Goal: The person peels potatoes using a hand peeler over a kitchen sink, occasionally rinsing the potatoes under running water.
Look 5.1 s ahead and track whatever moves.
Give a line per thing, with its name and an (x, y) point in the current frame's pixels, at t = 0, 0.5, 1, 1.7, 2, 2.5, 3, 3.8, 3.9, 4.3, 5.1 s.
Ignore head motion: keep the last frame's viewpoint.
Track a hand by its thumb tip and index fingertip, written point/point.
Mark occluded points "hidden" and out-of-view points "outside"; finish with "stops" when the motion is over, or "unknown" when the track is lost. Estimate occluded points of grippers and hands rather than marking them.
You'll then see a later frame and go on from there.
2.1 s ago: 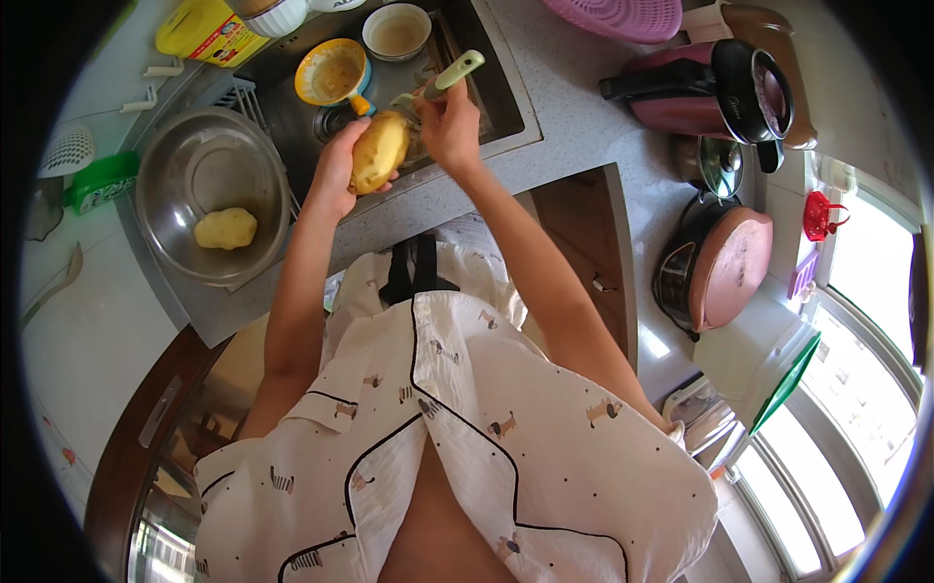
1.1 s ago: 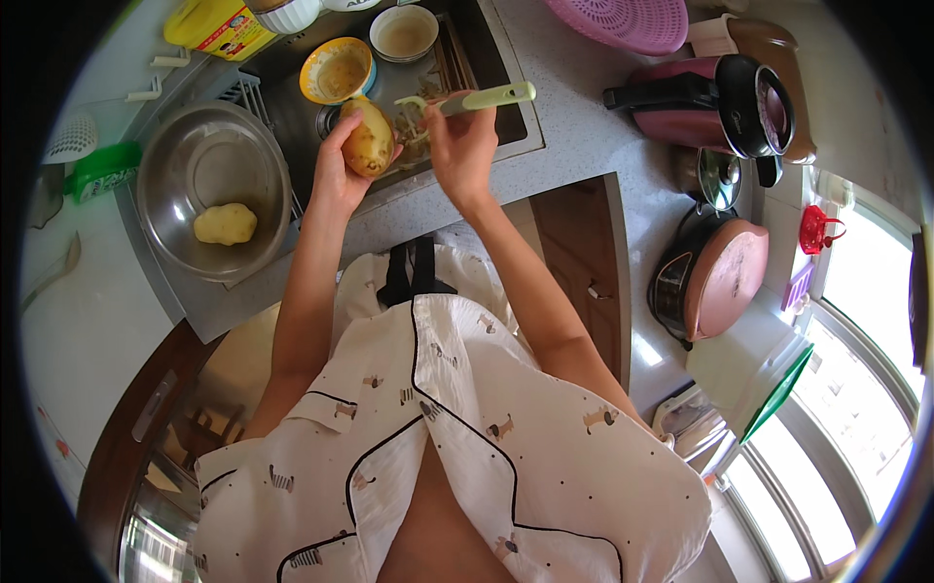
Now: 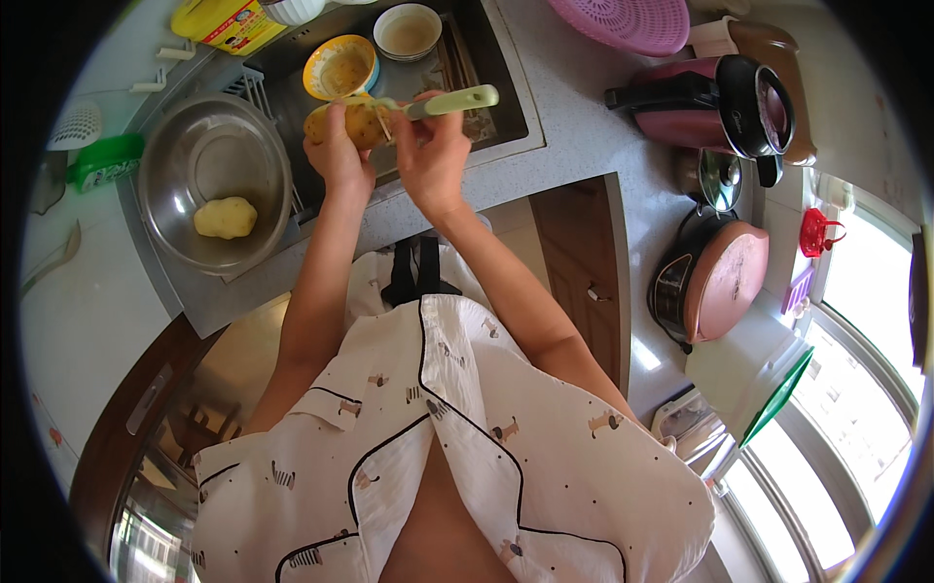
large oblong potato: (352, 124) (357, 133) (369, 142) (375, 148) (374, 142) (376, 145) (377, 139) (370, 150) (374, 148) (380, 146) (375, 152)
green-handled peeler: (435, 106) (462, 106) (445, 92) (452, 108) (478, 94) (428, 96) (416, 126) (440, 106) (430, 115) (403, 137) (439, 109)
left hand: (335, 104)/(336, 108) (339, 109)/(339, 111) (350, 112)/(355, 115) (358, 112)/(369, 112) (362, 107)/(375, 109) (361, 103)/(358, 115) (367, 107)/(388, 113) (351, 123)/(376, 124) (354, 123)/(380, 121) (368, 116)/(391, 120) (352, 124)/(381, 127)
right hand: (401, 115)/(428, 100) (423, 117)/(447, 104) (425, 106)/(445, 90) (411, 121)/(434, 104) (451, 103)/(472, 94) (403, 120)/(422, 96) (393, 147)/(406, 123) (410, 124)/(430, 106) (400, 137)/(419, 115) (388, 157)/(398, 133) (405, 132)/(425, 111)

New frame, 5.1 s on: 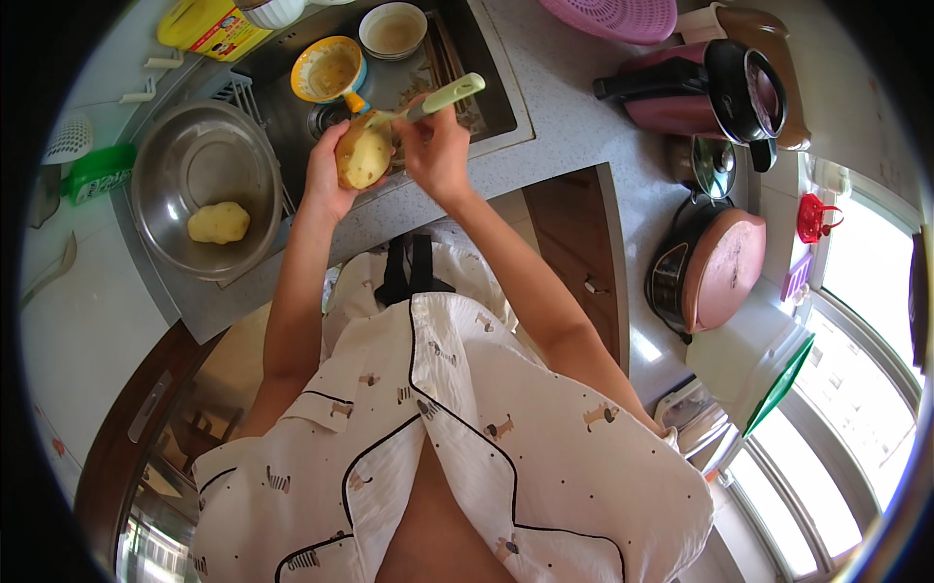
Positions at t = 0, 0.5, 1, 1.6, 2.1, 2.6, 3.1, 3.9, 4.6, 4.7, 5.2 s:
green-handled peeler: (426, 105) (415, 119) (425, 92) (435, 85) (434, 88) (437, 84) (463, 90) (410, 123) (402, 137) (419, 115) (440, 111)
left hand: (341, 123)/(371, 125) (348, 119)/(378, 121) (362, 126)/(385, 126) (339, 131)/(373, 122) (336, 130)/(373, 128) (339, 134)/(375, 130) (335, 135)/(388, 135) (353, 124)/(383, 126) (348, 123)/(376, 119) (347, 125)/(374, 121) (339, 132)/(379, 133)
right hand: (393, 128)/(413, 107) (391, 138)/(407, 115) (412, 114)/(427, 98) (416, 105)/(432, 87) (412, 107)/(429, 92) (417, 104)/(434, 88) (437, 100)/(456, 91) (388, 139)/(403, 122) (379, 157)/(392, 132) (393, 135)/(409, 115) (407, 126)/(430, 108)

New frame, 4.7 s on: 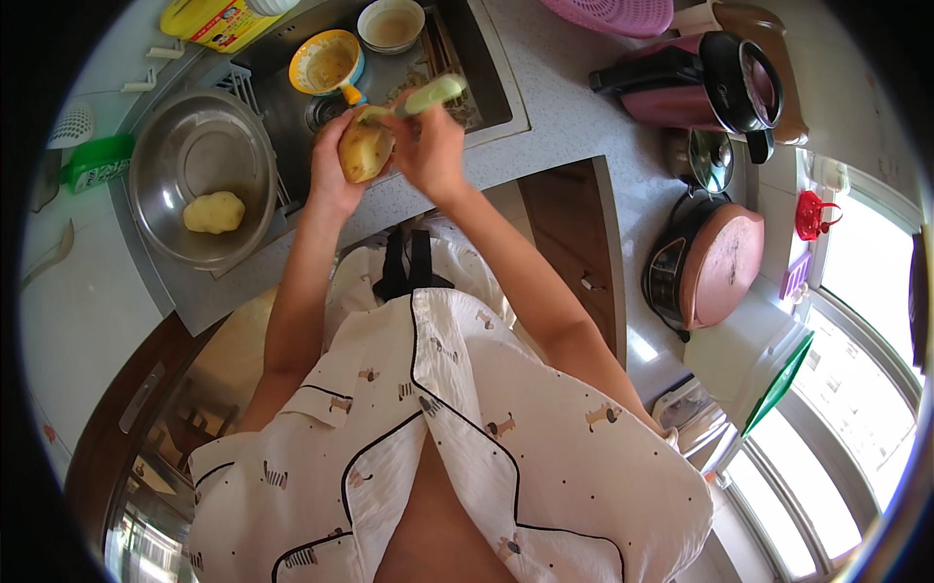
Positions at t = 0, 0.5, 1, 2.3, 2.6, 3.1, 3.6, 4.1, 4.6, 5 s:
green-handled peeler: (413, 103) (434, 100) (433, 86) (420, 92) (403, 94) (393, 125) (417, 116) (434, 97) (422, 96) (438, 87)
left hand: (342, 115)/(369, 111) (334, 121)/(373, 122) (339, 117)/(369, 120) (341, 120)/(374, 125) (353, 124)/(382, 133) (344, 117)/(371, 124) (347, 121)/(376, 128) (342, 124)/(378, 129) (341, 119)/(367, 125) (335, 110)/(362, 113)
right hand: (387, 123)/(403, 103) (401, 115)/(424, 97) (398, 108)/(420, 90) (394, 111)/(412, 94) (392, 114)/(408, 98) (375, 145)/(387, 123) (394, 130)/(413, 109) (400, 115)/(418, 102) (391, 116)/(413, 97) (403, 99)/(421, 88)

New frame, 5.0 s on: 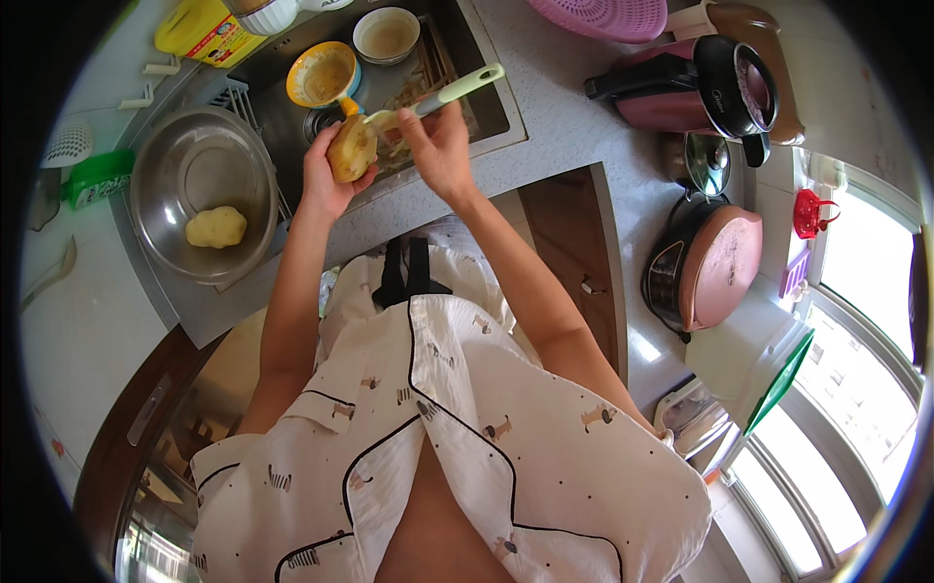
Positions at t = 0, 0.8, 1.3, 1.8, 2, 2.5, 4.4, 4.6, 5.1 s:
large oblong potato: (352, 149) (355, 156) (360, 156) (362, 157) (362, 157) (370, 156) (345, 167) (335, 153) (338, 138)
green-handled peeler: (435, 101) (385, 129) (412, 118) (452, 94) (405, 119) (460, 89) (431, 91) (434, 86) (436, 100)
left hand: (334, 124)/(360, 126) (344, 130)/(367, 129) (340, 125)/(363, 121) (344, 129)/(375, 126) (345, 127)/(373, 129) (353, 129)/(382, 132) (318, 172)/(363, 134) (306, 150)/(352, 124) (304, 119)/(343, 108)
right hand: (401, 113)/(418, 102) (364, 153)/(377, 127) (381, 139)/(400, 117) (425, 111)/(442, 100) (382, 139)/(399, 119) (435, 103)/(454, 92) (409, 114)/(427, 102) (411, 106)/(430, 96) (400, 115)/(419, 105)

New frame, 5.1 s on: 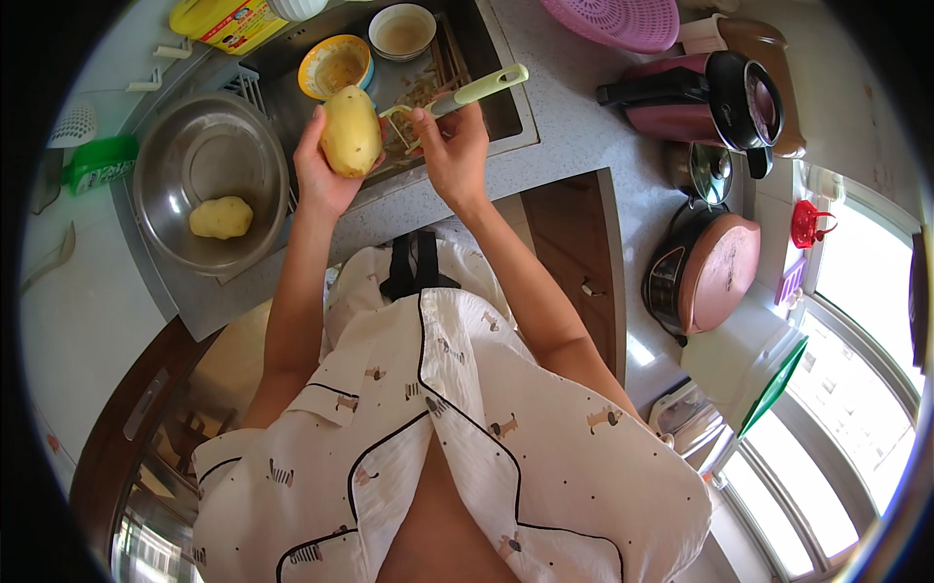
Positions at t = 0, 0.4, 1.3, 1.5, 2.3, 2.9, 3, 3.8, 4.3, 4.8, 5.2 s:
large oblong potato: (352, 133) (359, 127) (390, 155) (377, 155) (375, 150) (380, 156) (387, 153) (385, 156) (383, 157) (381, 159) (388, 154)
green-handled peeler: (454, 99) (460, 114) (472, 87) (463, 99) (427, 114) (443, 112) (455, 94) (476, 95) (469, 98) (478, 99) (471, 95)
left hand: (319, 111)/(358, 102) (327, 99)/(360, 96) (380, 132)/(403, 126) (363, 121)/(396, 124) (363, 117)/(392, 123) (365, 119)/(397, 132) (370, 123)/(400, 137) (393, 154)/(403, 132) (389, 153)/(407, 139) (386, 166)/(400, 136) (397, 173)/(398, 121)
right hand: (418, 112)/(437, 103) (417, 117)/(432, 109) (442, 83)/(438, 88) (422, 112)/(437, 99) (399, 133)/(415, 115) (410, 125)/(428, 111) (426, 114)/(443, 101) (445, 109)/(462, 99) (438, 112)/(452, 102) (443, 113)/(458, 104) (440, 108)/(454, 97)

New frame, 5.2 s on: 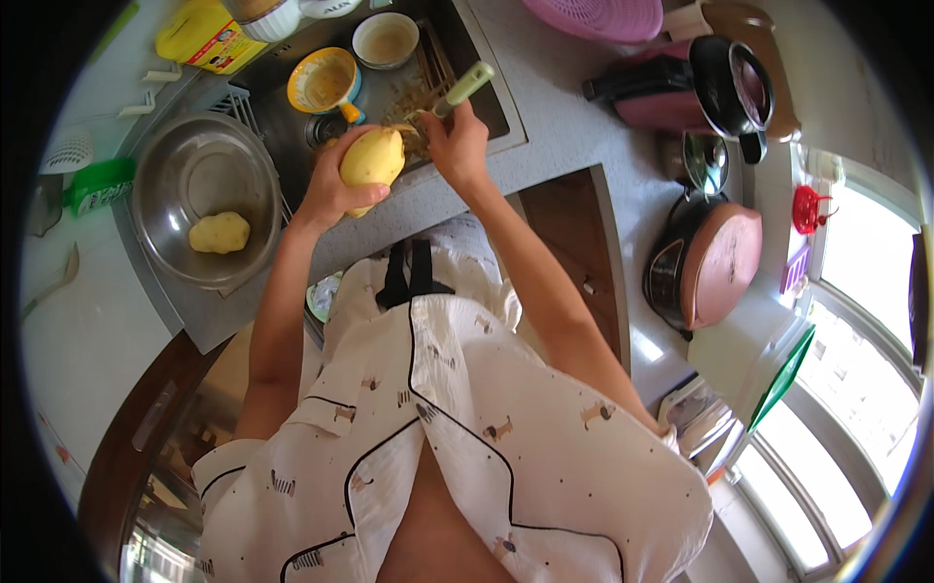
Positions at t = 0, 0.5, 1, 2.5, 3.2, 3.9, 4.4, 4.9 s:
large oblong potato: (371, 165) (369, 163) (374, 164) (374, 166) (369, 158) (373, 151) (366, 146) (362, 135)
green-handled peeler: (450, 99) (451, 100) (449, 107) (458, 115) (406, 125) (440, 93) (411, 106) (423, 90)
left hand: (380, 183)/(379, 132) (384, 198)/(379, 138) (390, 188)/(375, 135) (386, 184)/(364, 140) (373, 175)/(360, 130) (374, 160)/(360, 122) (368, 155)/(356, 118) (358, 146)/(345, 111)
right hand: (420, 115)/(433, 103) (421, 120)/(433, 107) (419, 126)/(435, 112) (431, 134)/(448, 125) (388, 139)/(403, 123) (421, 115)/(438, 107) (384, 123)/(401, 102) (394, 104)/(413, 93)

